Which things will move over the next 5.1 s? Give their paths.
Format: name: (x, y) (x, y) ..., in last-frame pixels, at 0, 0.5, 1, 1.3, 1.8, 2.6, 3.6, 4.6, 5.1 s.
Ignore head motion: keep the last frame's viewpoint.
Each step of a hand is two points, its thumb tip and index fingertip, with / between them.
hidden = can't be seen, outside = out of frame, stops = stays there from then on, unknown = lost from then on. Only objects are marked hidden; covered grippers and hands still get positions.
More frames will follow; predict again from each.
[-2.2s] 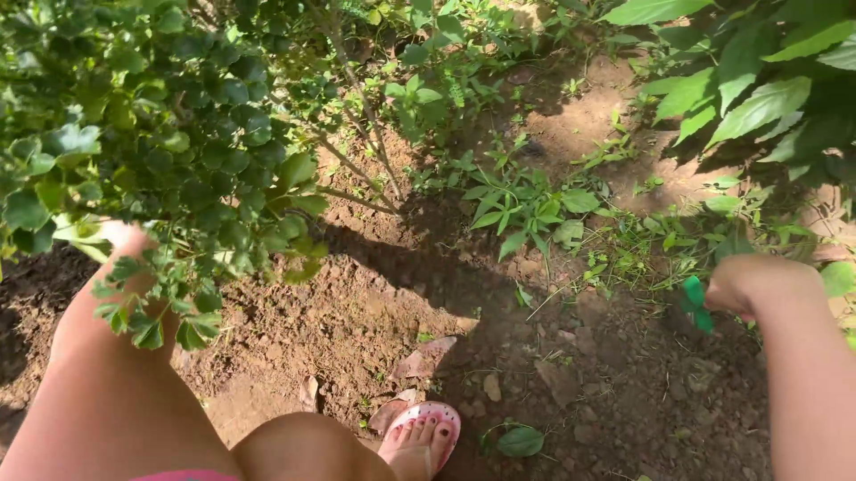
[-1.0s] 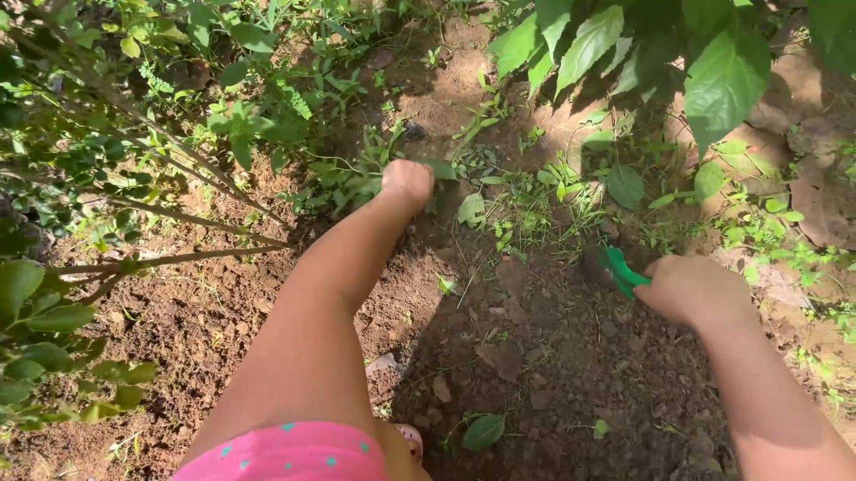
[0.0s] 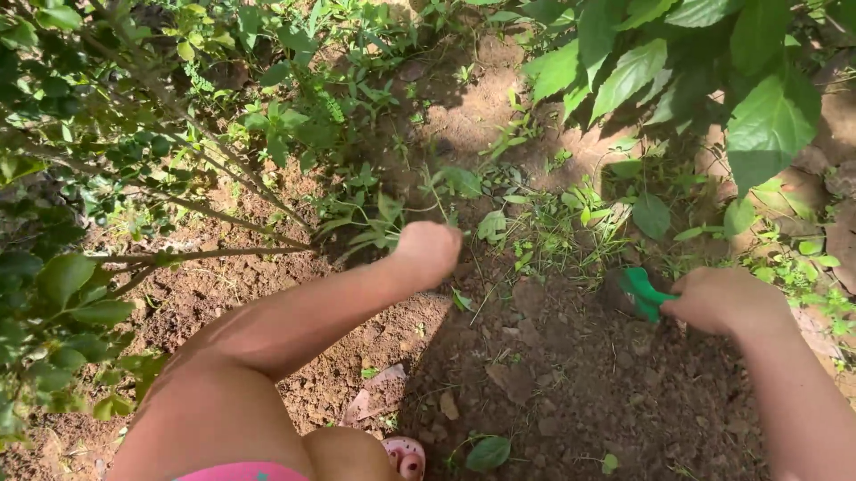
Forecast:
weed with narrow pointed leaves: (381, 223) (458, 301) (195, 334) stops
left hand: (442, 246)/(439, 240) (478, 371)/(476, 365) (401, 347)/(403, 337) (411, 231)/(407, 228) (390, 212)/(385, 208) (349, 206)/(338, 195) (358, 169)/(350, 169) (436, 157)/(419, 157) (405, 133)/(396, 127)

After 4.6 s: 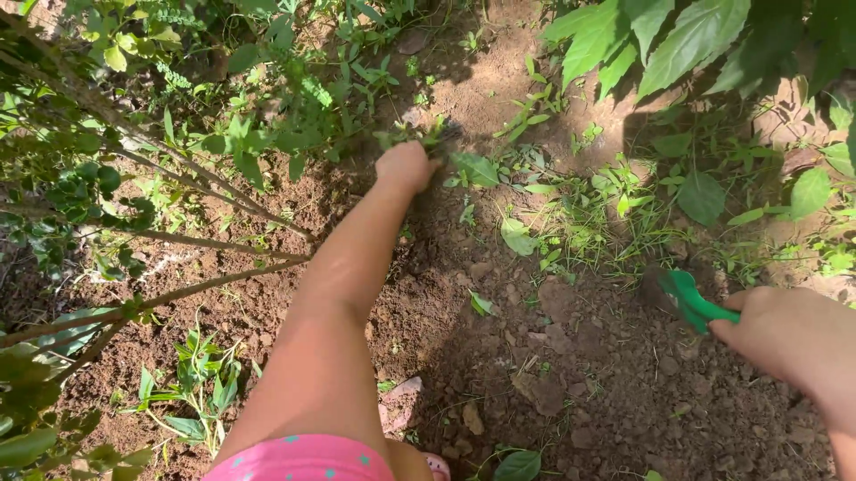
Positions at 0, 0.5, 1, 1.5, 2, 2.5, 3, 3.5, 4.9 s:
green hand trowel: (687, 298) (685, 295) (687, 282) (681, 282) (682, 328) (530, 314) (492, 325) (488, 254) (618, 386)
bunch of weeds with long leafy stems: (257, 144) (257, 144) (298, 142) (353, 198) (370, 244) (324, 246) (326, 242) (358, 233) (472, 281)
left hand: (435, 153)/(414, 154) (396, 128)/(385, 122) (372, 110)/(365, 121) (400, 175)/(399, 174) (414, 121)/(417, 119) (398, 245)/(388, 218) (434, 175)/(428, 167) (455, 193)/(453, 191) (557, 267)/(555, 243)
right hand: (718, 325)/(731, 311) (717, 322)/(731, 316) (718, 311)/(736, 306) (705, 316)/(728, 314) (708, 379)/(715, 364) (562, 364)/(552, 336) (511, 381)/(512, 339) (491, 290)/(502, 268) (651, 453)/(635, 422)

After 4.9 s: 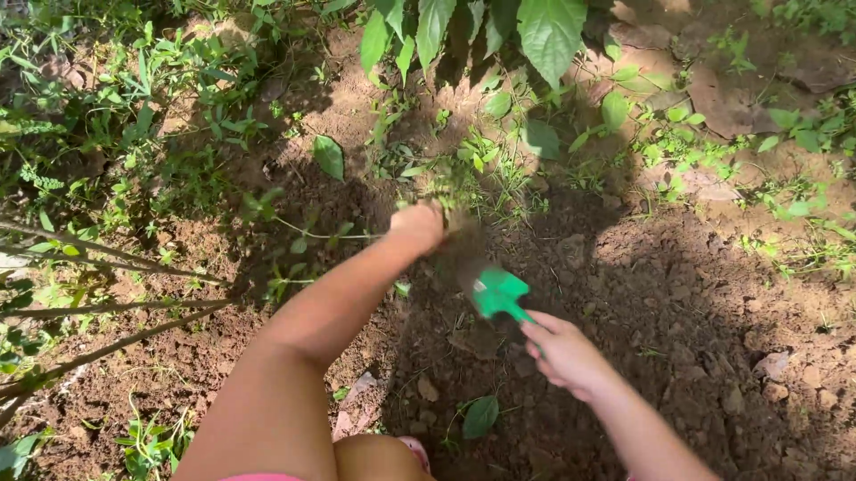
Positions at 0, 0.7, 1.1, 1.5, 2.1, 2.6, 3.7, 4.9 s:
green hand trowel: (496, 291) (473, 285) (517, 290) (480, 254) (429, 258) (455, 268) (470, 280) (437, 262)
bunch of weeds with long leafy stems: (328, 237) (343, 238) (313, 243) (337, 253) (403, 247) (296, 254) (365, 277) (358, 272)
left hand: (431, 224)/(426, 208) (355, 156)/(361, 157) (415, 217)/(411, 211) (482, 224)/(468, 186) (386, 194)/(386, 178) (274, 162)/(273, 163) (350, 197)/(357, 182) (357, 196)/(338, 169)
right hand: (530, 328)/(521, 314) (491, 342)/(491, 311) (541, 334)/(531, 320) (490, 289)/(492, 274) (455, 311)/(453, 270) (475, 312)/(476, 283) (494, 325)/(491, 292) (451, 308)/(457, 277)

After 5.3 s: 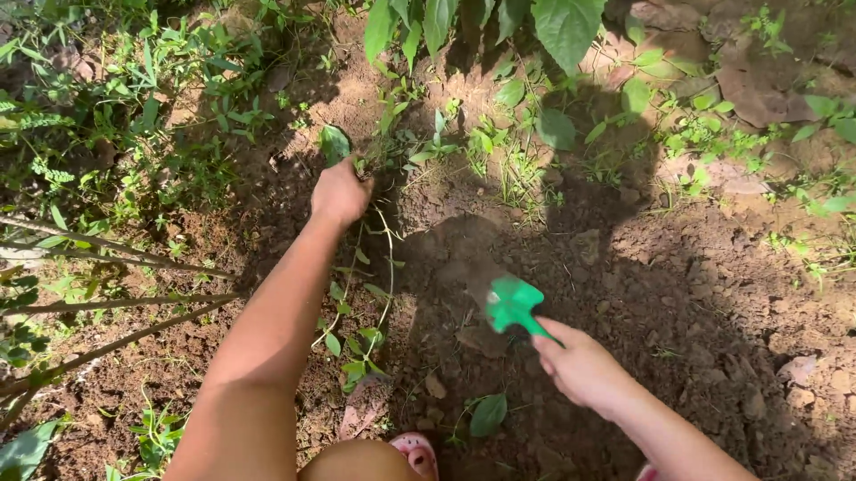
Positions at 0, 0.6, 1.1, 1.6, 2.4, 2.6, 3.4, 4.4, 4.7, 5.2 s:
green hand trowel: (512, 303) (588, 295) (522, 250) (603, 267) (533, 294) (474, 285) (585, 259) (538, 258) (547, 253) (555, 254)
bunch of weeds with long leafy stems: (372, 267) (443, 265) (464, 277) (352, 253) (365, 278) (390, 295) (466, 251) (380, 255) (397, 258) (469, 221)
left hand: (375, 183)/(359, 155) (477, 198)/(470, 177) (482, 213)/(483, 203) (351, 141)/(357, 141) (397, 200)/(375, 209) (423, 201)/(410, 208) (517, 189)/(504, 162) (384, 153)/(394, 162) (427, 202)/(417, 202) (517, 169)/(480, 120)
right hand: (531, 340)/(522, 324) (621, 340)/(610, 323) (527, 300)/(537, 272) (642, 315)/(630, 294) (561, 321)/(552, 306) (493, 334)/(496, 301) (600, 297)/(594, 282) (556, 307)/(558, 275) (566, 299)/(568, 272) (574, 293)/(568, 277)

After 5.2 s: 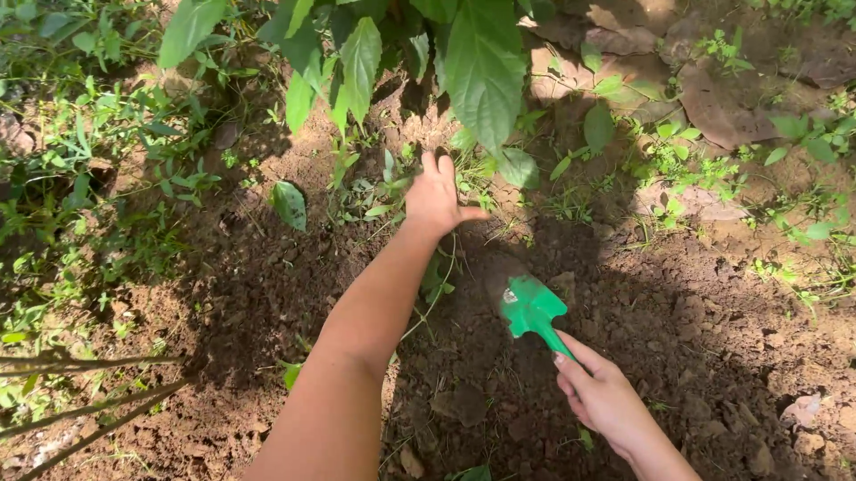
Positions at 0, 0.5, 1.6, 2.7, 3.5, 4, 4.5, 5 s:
green hand trowel: (531, 307) (476, 247) (494, 299) (469, 260) (461, 236) (462, 234) (462, 239) (459, 240)
bunch of weeds with long leafy stems: (439, 274) (436, 291) (321, 321) (245, 305) (392, 277) (370, 298) (388, 365) (329, 290)
left hand: (485, 216)/(442, 168) (455, 183)/(452, 177) (360, 260)/(368, 254) (260, 226)/(270, 211) (365, 189)/(356, 180) (366, 213)/(361, 214) (452, 335)/(446, 308) (352, 206)/(345, 201)
right hand: (553, 353)/(547, 331) (481, 288)/(490, 261) (514, 349)/(518, 316) (485, 303)/(483, 261) (491, 275)/(491, 275) (490, 269)/(491, 269) (486, 265)/(487, 268) (498, 272)/(496, 268)

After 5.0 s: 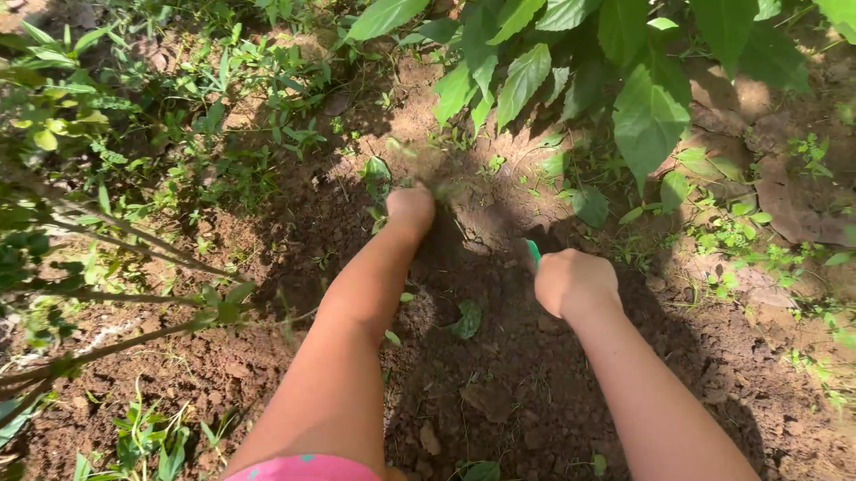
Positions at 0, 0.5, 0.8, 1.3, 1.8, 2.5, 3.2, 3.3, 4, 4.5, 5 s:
green hand trowel: (532, 253) (534, 251) (542, 258) (537, 240) (557, 254) (662, 411) (648, 372) (659, 374) (645, 330) (667, 326) (695, 369)
bunch of weeds with long leafy stems: (381, 267) (423, 304) (450, 328) (158, 461) hidden hidden hidden hidden hidden hidden hidden
left hand: (424, 197)/(418, 190) (458, 254)/(467, 246) (471, 330)/(467, 311) (293, 423)/(290, 411) (314, 434)/(313, 419) (449, 424)/(436, 390) (543, 363)/(537, 356) (542, 364)/(536, 353) (572, 272)/(540, 267) (494, 233)/(484, 233) (593, 237)/(596, 255)
right hand: (564, 292)/(559, 288) (565, 288)/(561, 283) (563, 271)/(566, 267) (573, 241)/(570, 237) (581, 270)/(583, 270) (710, 453)/(690, 408) (670, 412)/(670, 400) (686, 427)/(684, 401) (681, 371)/(671, 350) (687, 372)/(672, 343) (727, 429)/(718, 390)

